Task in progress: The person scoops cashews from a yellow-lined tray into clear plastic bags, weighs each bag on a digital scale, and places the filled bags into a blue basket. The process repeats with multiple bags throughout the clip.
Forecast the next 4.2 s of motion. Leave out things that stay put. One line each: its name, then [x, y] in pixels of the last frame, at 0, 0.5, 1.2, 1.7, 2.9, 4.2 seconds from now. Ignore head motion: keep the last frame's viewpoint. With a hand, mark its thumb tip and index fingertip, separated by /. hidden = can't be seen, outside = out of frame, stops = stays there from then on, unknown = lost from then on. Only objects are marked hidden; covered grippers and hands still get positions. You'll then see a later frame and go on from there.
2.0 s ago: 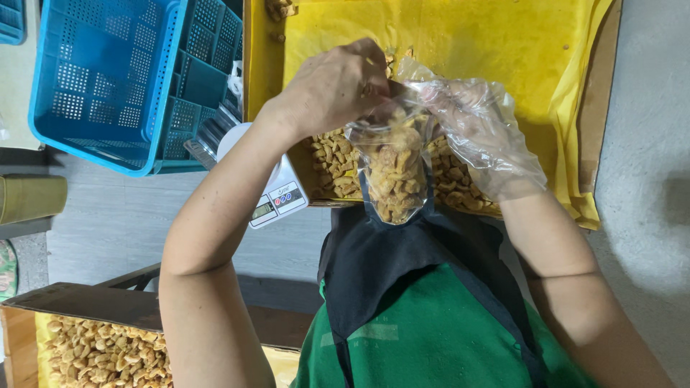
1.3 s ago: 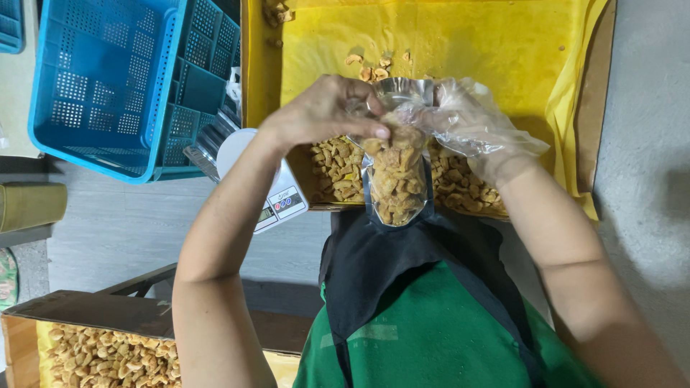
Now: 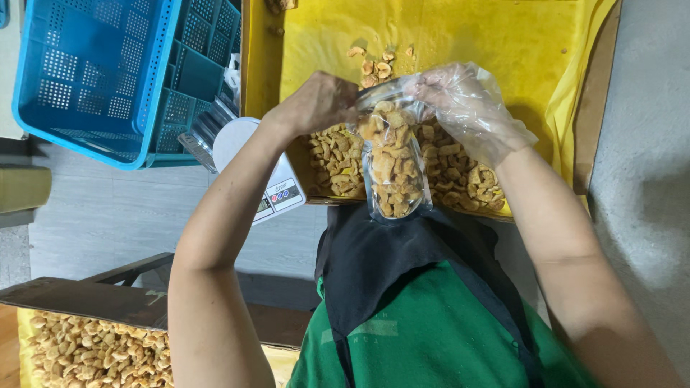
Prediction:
clear and silver pouch: [394, 149] [371, 157] [146, 38] [230, 27] [243, 23] hidden
left hand: [362, 111]/[353, 110] [346, 117]/[357, 95] [138, 39]/[121, 9] [232, 19]/outside [198, 50]/[225, 71] [217, 149]/[219, 145]
right hand: [408, 91]/[405, 90] [374, 102]/[367, 104] [270, 47]/[278, 38] [303, 56]/[318, 55] [289, 69]/[312, 72] [336, 84]/[341, 80]

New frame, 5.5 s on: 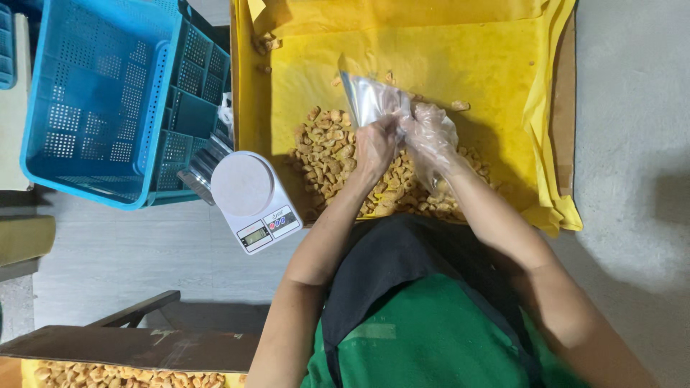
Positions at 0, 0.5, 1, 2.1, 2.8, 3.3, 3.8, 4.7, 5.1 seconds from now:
clear and silver pouch: [373, 103] [382, 102] [385, 113] [389, 107] [389, 106] [390, 110] [412, 113] [319, 126] [327, 140]
left hand: [386, 116]/[393, 113] [370, 129]/[355, 92] [325, 117]/[319, 107] [341, 106]/[340, 106] [334, 111]/[333, 98] [362, 117]/[348, 102] [334, 105]/[345, 114] [299, 145]/[312, 106] [308, 157]/[320, 120]
right hand: [402, 107]/[410, 126] [401, 113]/[405, 107] [451, 88]/[445, 88] [429, 110]/[423, 111] [421, 107]/[424, 104] [422, 112]/[428, 113] [489, 92]/[485, 91] [393, 193]/[412, 146] [398, 210]/[403, 177]

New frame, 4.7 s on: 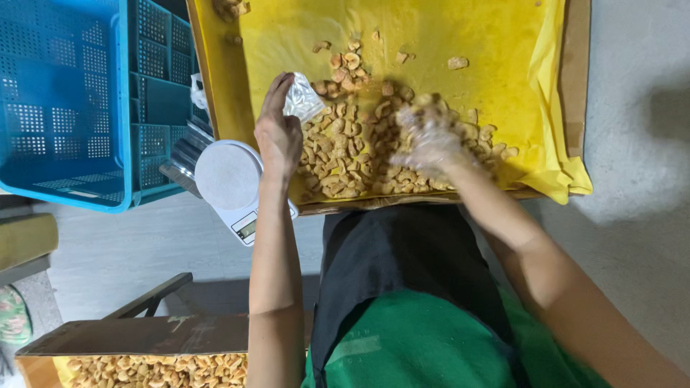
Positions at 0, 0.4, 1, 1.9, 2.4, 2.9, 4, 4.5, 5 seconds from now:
clear and silver pouch: [302, 99] [312, 114] [346, 115] [430, 89] [371, 98] [299, 123] [435, 90] [434, 95] [423, 100]
handful of cashews: hidden hidden hidden hidden hidden hidden [486, 63] [469, 94] hidden
left hand: [282, 123]/[291, 77] [294, 135]/[302, 92] [334, 128]/[340, 91] [435, 117]/[419, 65] [363, 119]/[357, 76] [289, 139]/[268, 108] [440, 108]/[425, 67] [439, 117]/[422, 64] [414, 115]/[422, 82]
right hand: [389, 163]/[406, 109] [396, 179]/[399, 142] [420, 168]/[417, 154] [459, 54]/[475, 21] [475, 145]/[501, 123] [430, 175]/[453, 147] [525, 65]/[504, 41] [508, 60]/[520, 19] [522, 42]/[520, 36]

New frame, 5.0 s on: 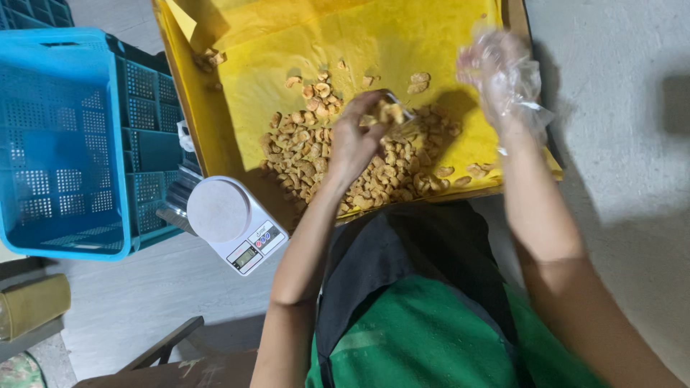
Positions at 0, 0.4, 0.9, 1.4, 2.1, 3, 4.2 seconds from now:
clear and silver pouch: [390, 114] [305, 131] [303, 137] [310, 155] [387, 122] [378, 121] [357, 135]
left hand: [383, 129]/[386, 98] [314, 138]/[305, 110] [295, 162]/[285, 117] [290, 198]/[293, 137] [389, 146]/[372, 97] [390, 129]/[381, 90] [342, 156]/[347, 122]
right hand: [471, 49]/[471, 45] [440, 161]/[456, 158] [404, 204]/[404, 171] [410, 192]/[409, 177] [435, 85]/[442, 51] [398, 126]/[379, 116] [434, 96]/[419, 84]

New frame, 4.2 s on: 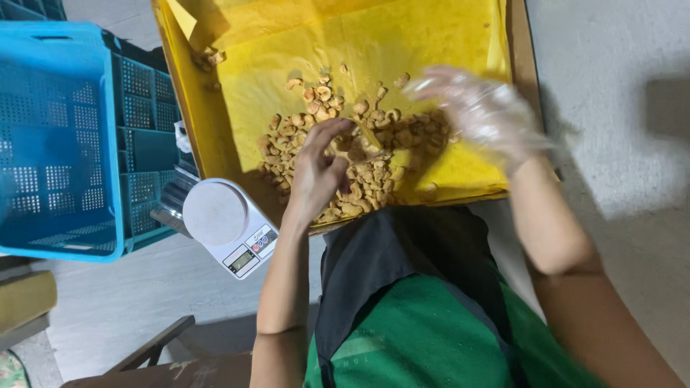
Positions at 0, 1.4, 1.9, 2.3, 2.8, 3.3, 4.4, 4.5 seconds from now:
clear and silver pouch: [357, 143] [375, 123] [374, 124] [353, 138] [228, 188] [183, 225] [253, 98] [270, 90]
left hand: [342, 164]/[348, 130] [363, 144]/[373, 101] [362, 143]/[365, 106] [340, 152]/[341, 118] [212, 215]/[193, 182] [141, 247]/[133, 240] [185, 71]/[181, 79] [209, 54]/[206, 65]
right hand: [435, 108]/[420, 95] [427, 136]/[430, 117] [452, 85]/[440, 63] [420, 117]/[415, 101] [406, 129]/[400, 116] [403, 125]/[399, 111] [339, 115]/[323, 114] [350, 114]/[331, 112]

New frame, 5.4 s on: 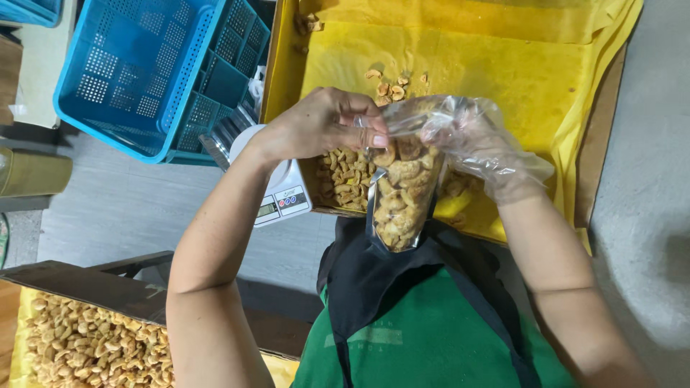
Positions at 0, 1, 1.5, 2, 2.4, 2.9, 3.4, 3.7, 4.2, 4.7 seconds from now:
clear and silver pouch: [406, 178] [395, 187] [391, 183] [387, 185] [346, 187] [124, 30] [220, 68] [213, 132] [202, 132] [188, 134]
left hand: [382, 145]/[382, 135] [387, 135]/[382, 139] [403, 113]/[393, 116] [355, 142]/[343, 138] [312, 145]/[322, 121] [106, 39]/[94, 9] [204, 67]/[201, 44] [206, 137]/[201, 112] [186, 122]/[189, 126] [240, 154]/[245, 149]
right hand: [424, 138]/[417, 108] [413, 137]/[425, 118] [414, 120]/[407, 115] [408, 126]/[401, 123] [341, 127]/[334, 128] [328, 64]/[327, 62] [392, 106]/[407, 110] [360, 106]/[374, 111] [370, 93]/[352, 97] [326, 119]/[339, 118]

